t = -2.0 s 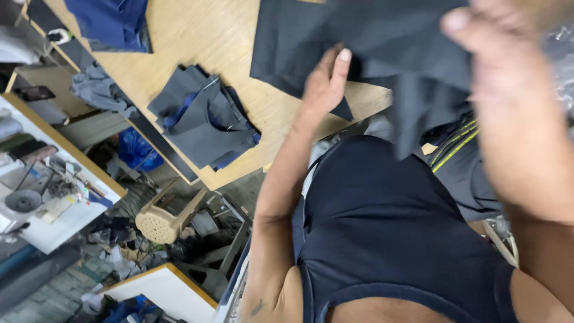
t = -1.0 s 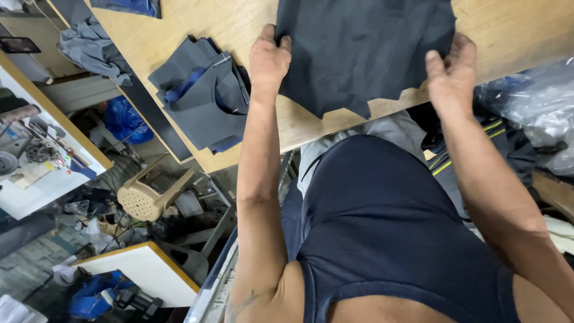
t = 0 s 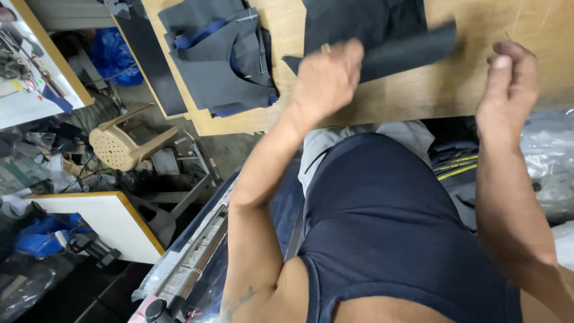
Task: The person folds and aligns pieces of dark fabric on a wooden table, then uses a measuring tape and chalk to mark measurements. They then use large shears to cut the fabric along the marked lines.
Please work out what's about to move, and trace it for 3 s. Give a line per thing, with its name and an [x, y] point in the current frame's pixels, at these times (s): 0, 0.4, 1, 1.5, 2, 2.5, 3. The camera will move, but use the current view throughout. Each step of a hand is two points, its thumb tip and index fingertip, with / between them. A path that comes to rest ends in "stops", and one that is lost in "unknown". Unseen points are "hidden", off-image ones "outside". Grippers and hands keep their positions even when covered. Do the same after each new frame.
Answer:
dark grey cut fabric piece: [377, 40] [383, 32] [185, 58] [187, 51] [229, 56] [269, 68] [301, 55]
stack of grey and blue cut pieces: [220, 56] [220, 56] [245, 11] [248, 24] [286, 34] [325, 45] [347, 17]
left hand: [352, 59]/[351, 56] [358, 43]/[339, 20] [191, 75]/[183, 72] [201, 72]/[172, 64] [230, 78]/[224, 72] [255, 74]/[246, 60] [276, 66]/[268, 57]
right hand: [499, 58]/[492, 47] [394, 57]/[394, 49] [221, 46]/[235, 33] [213, 48]/[246, 26] [260, 61]/[274, 57] [282, 76]/[325, 67] [321, 62]/[349, 52]

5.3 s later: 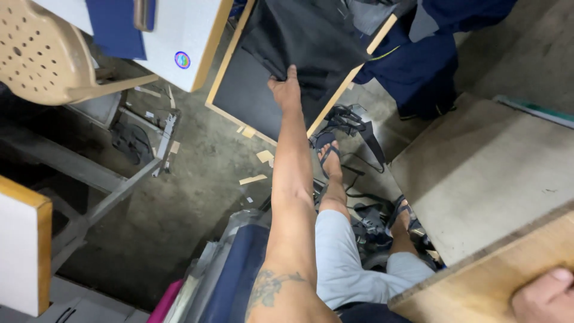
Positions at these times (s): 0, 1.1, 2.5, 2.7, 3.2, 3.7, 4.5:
dark grey cut fabric piece: [300, 40] [316, 76] stops
stack of navy blue fabric pieces: hidden outside outside [416, 196] [252, 144] [263, 104] [263, 104]
left hand: [291, 66]/[275, 77] outside outside/[569, 252] [410, 235]/[390, 210] [267, 158]/[263, 162] [301, 199]/[295, 196] [544, 311]/[561, 297]
right hand: [565, 270]/[553, 283] outside outside [448, 219]/[458, 189] [268, 148]/[281, 130] [319, 170]/[325, 146] outside

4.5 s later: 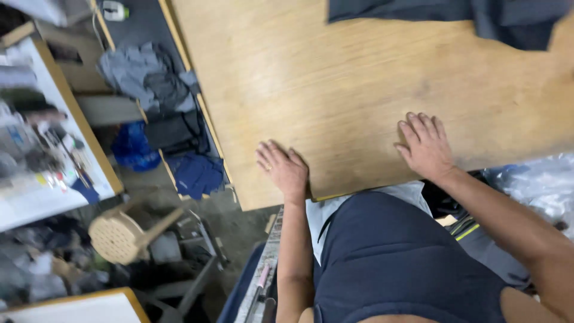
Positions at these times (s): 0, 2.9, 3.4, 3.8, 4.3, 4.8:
large dark grey fabric sheet: [453, 13] [396, 41] [396, 45] [393, 58] [410, 97] [416, 100]
left hand: [294, 151]/[270, 140] [387, 90]/[370, 71] [380, 98]/[362, 79] [373, 101]/[357, 80] [369, 107]/[356, 86] [407, 167]/[400, 134]

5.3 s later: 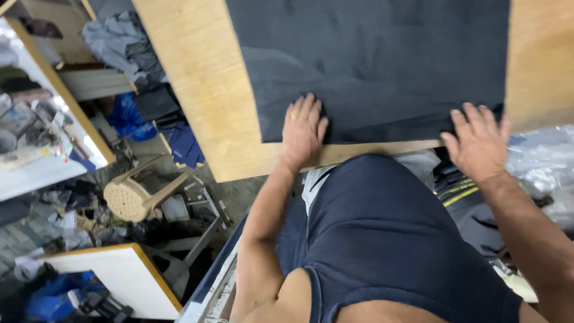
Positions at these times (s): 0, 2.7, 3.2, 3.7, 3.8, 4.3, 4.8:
large dark grey fabric sheet: [377, 67] hidden outside [367, 59] [363, 61] [373, 65] [354, 71]

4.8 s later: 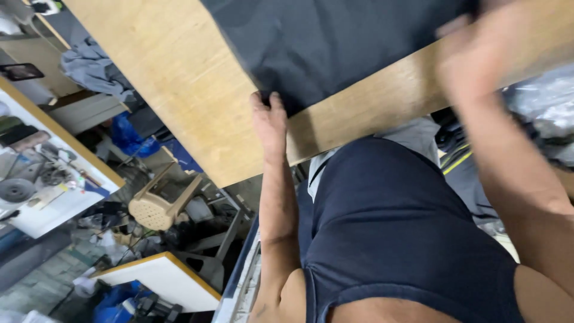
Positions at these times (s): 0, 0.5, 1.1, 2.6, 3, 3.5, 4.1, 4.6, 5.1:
large dark grey fabric sheet: [332, 40] [320, 40] outside outside outside outside [436, 33] [423, 35] [394, 51]
left hand: [273, 93]/[266, 93] [255, 64]/[257, 61] outside outside [375, 15]/[355, 16] [345, 20]/[326, 15] [350, 23]/[340, 21] [344, 26]/[335, 21] [322, 45]/[311, 31]
right hand: [464, 22]/[500, 10] [306, 100]/[299, 88] [403, 50]/[406, 80] [524, 1]/[521, 15] [525, 4]/[513, 20] [483, 30]/[485, 38] [490, 30]/[486, 41] [489, 30]/[487, 39] [461, 47]/[461, 55]

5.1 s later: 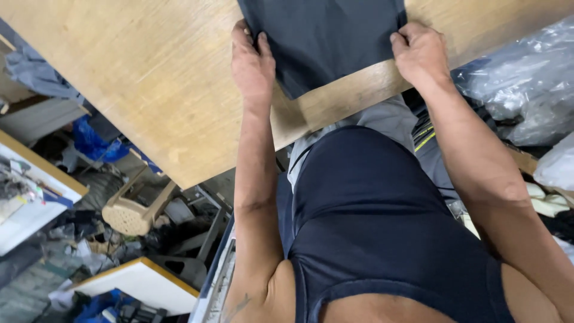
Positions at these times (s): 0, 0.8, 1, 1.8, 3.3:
large dark grey fabric sheet: [325, 40] [318, 50] [315, 31] outside outside
left hand: [261, 37]/[247, 23] [265, 34]/[243, 22] [262, 35]/[237, 19] outside [309, 53]/[291, 14]
right hand: [394, 34]/[397, 42] [321, 53]/[329, 18] [293, 61]/[306, 15] [297, 63]/[309, 17] [310, 38]/outside

